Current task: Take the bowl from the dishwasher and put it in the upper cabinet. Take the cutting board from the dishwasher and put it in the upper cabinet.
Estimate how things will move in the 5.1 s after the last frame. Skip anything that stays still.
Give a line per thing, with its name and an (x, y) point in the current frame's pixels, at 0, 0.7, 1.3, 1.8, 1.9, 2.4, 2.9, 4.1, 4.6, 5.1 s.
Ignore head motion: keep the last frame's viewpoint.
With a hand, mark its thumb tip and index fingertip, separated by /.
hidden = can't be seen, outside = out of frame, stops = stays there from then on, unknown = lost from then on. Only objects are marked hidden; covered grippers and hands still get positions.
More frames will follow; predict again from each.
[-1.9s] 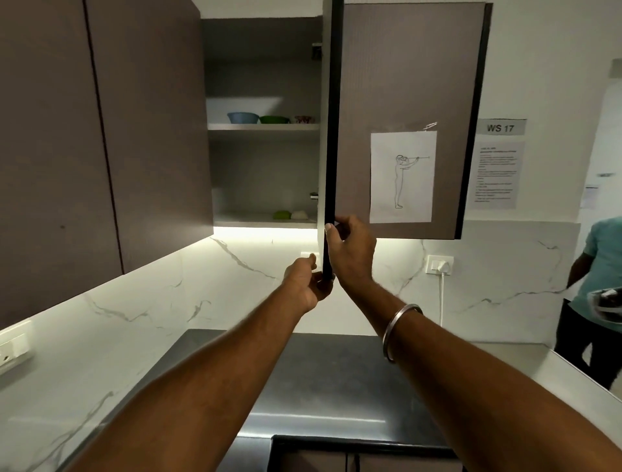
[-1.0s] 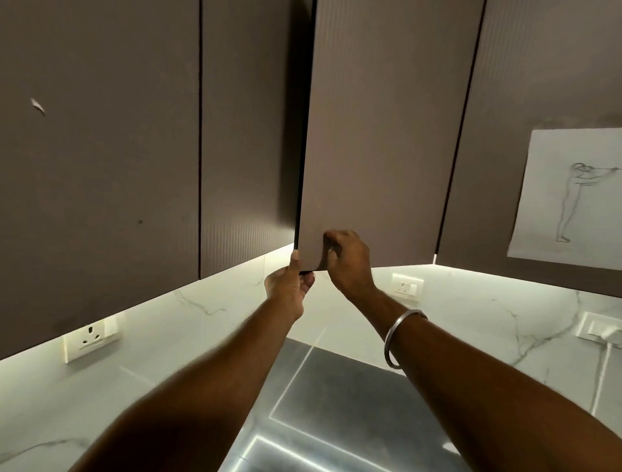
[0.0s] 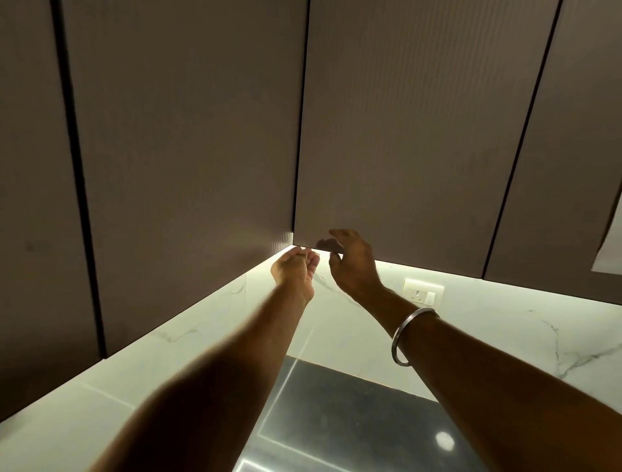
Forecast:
brown cabinet door: (408, 126) (444, 66) (444, 66) (444, 66) (444, 66) (444, 66) hidden hidden hidden hidden
left hand: (311, 254)/(308, 251) (323, 257)/(318, 252) (401, 289)/(384, 275) outside unknown
right hand: (334, 255)/(330, 233) (349, 254)/(347, 228) (447, 311)/(442, 263) outside outside unknown

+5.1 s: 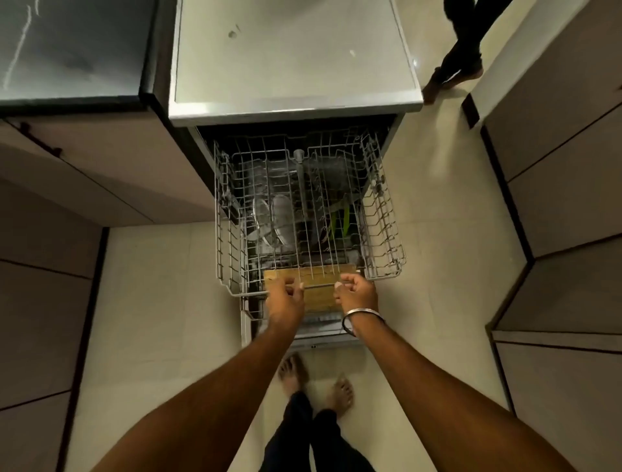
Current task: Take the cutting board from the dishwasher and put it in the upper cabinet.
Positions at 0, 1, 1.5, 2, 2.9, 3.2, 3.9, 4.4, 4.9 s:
empty wire dishwasher rack: (303, 214) (303, 209) (302, 195) (301, 187) (298, 162) (298, 155) (295, 144) stops
left hand: (300, 285)/(296, 282) (292, 285)/(292, 287) (288, 263)/(289, 265) (287, 247)/(290, 250) (284, 208)/(287, 209) (281, 195)/(288, 194) (280, 171)/(288, 168) (282, 164)/(285, 161) (283, 168)/(288, 173)
right hand: (334, 286)/(336, 279) (326, 282)/(328, 283) (324, 260)/(328, 263) (323, 244)/(327, 245) (318, 205)/(321, 205) (317, 190)/(320, 191) (311, 167)/(311, 168) (310, 159)/(316, 161) (310, 162)/(310, 162)

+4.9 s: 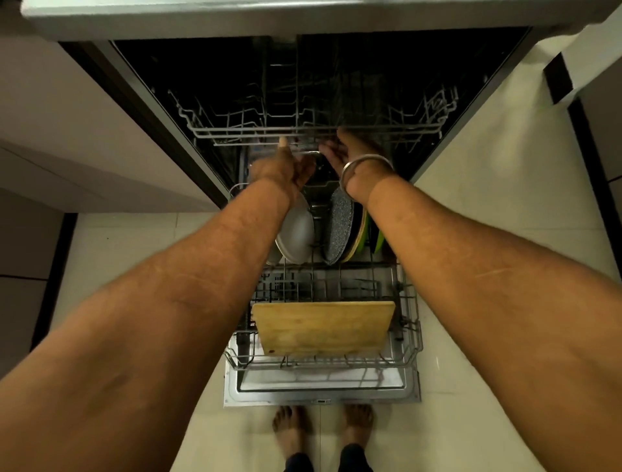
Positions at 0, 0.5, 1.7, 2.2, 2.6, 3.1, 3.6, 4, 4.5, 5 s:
empty wire dishwasher rack: (311, 102) (315, 122) (315, 122) (315, 122) (315, 122) (315, 122) hidden hidden hidden hidden
left hand: (288, 144)/(297, 153) (292, 241)/(297, 245) outside outside unknown
right hand: (335, 134)/(335, 135) (349, 236)/(354, 232) outside outside unknown

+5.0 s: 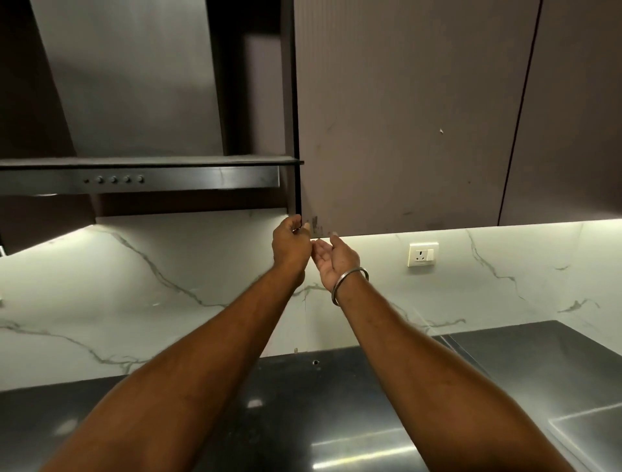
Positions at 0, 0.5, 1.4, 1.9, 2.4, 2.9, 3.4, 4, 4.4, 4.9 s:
brown cabinet door with a small white mark: (408, 112) (412, 99) (584, 36) outside outside outside outside stops
left hand: (304, 225)/(298, 215) (309, 221)/(307, 212) (407, 255)/(395, 253) outside outside outside outside outside outside/(609, 453) unknown
right hand: (328, 236)/(323, 239) (331, 232)/(319, 234) (427, 269)/(387, 268) outside/(580, 309) outside outside outside outside outside unknown

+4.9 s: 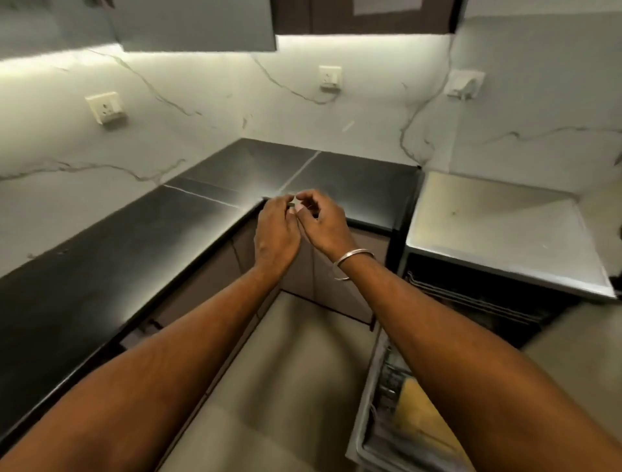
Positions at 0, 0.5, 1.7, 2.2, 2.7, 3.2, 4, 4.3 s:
wooden cutting board: (428, 418) (428, 418) (428, 418) (441, 429) (445, 433) (459, 418) (445, 355) (369, 309)
left hand: (290, 207)/(293, 198) (464, 309)/(461, 297) (444, 401)/(443, 385) (431, 402)/(433, 393) (429, 407)/(428, 407) (442, 397)/(438, 396) (401, 356)/(406, 346) (322, 332)/(327, 320)
right hand: (296, 206)/(296, 201) (472, 310)/(470, 302) (475, 418)/(474, 403) (471, 419)/(469, 409) (478, 434)/(478, 430) (500, 425)/(499, 425) (508, 378)/(497, 370) (421, 325)/(415, 314)

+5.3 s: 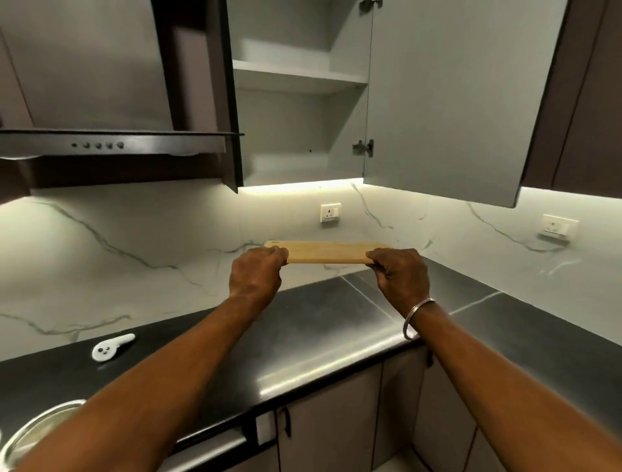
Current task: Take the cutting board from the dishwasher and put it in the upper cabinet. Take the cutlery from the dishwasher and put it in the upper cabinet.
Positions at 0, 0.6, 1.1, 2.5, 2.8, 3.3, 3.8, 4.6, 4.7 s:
wooden cutting board: (327, 253) (311, 178) (292, 174) (283, 171) (281, 172) (281, 172) (281, 172) hidden hidden
left hand: (274, 264)/(282, 256) (269, 191)/(279, 185) (259, 188)/(265, 180) (272, 181)/(263, 174) (284, 179)/(273, 170) (309, 200)/(303, 191) (380, 267)/(375, 259) outside outside
right hand: (372, 265)/(370, 255) (349, 186)/(346, 179) (321, 178)/(319, 174) (307, 176)/(307, 175) (314, 180)/(313, 172) (335, 199)/(334, 194) (397, 272)/(395, 267) outside outside

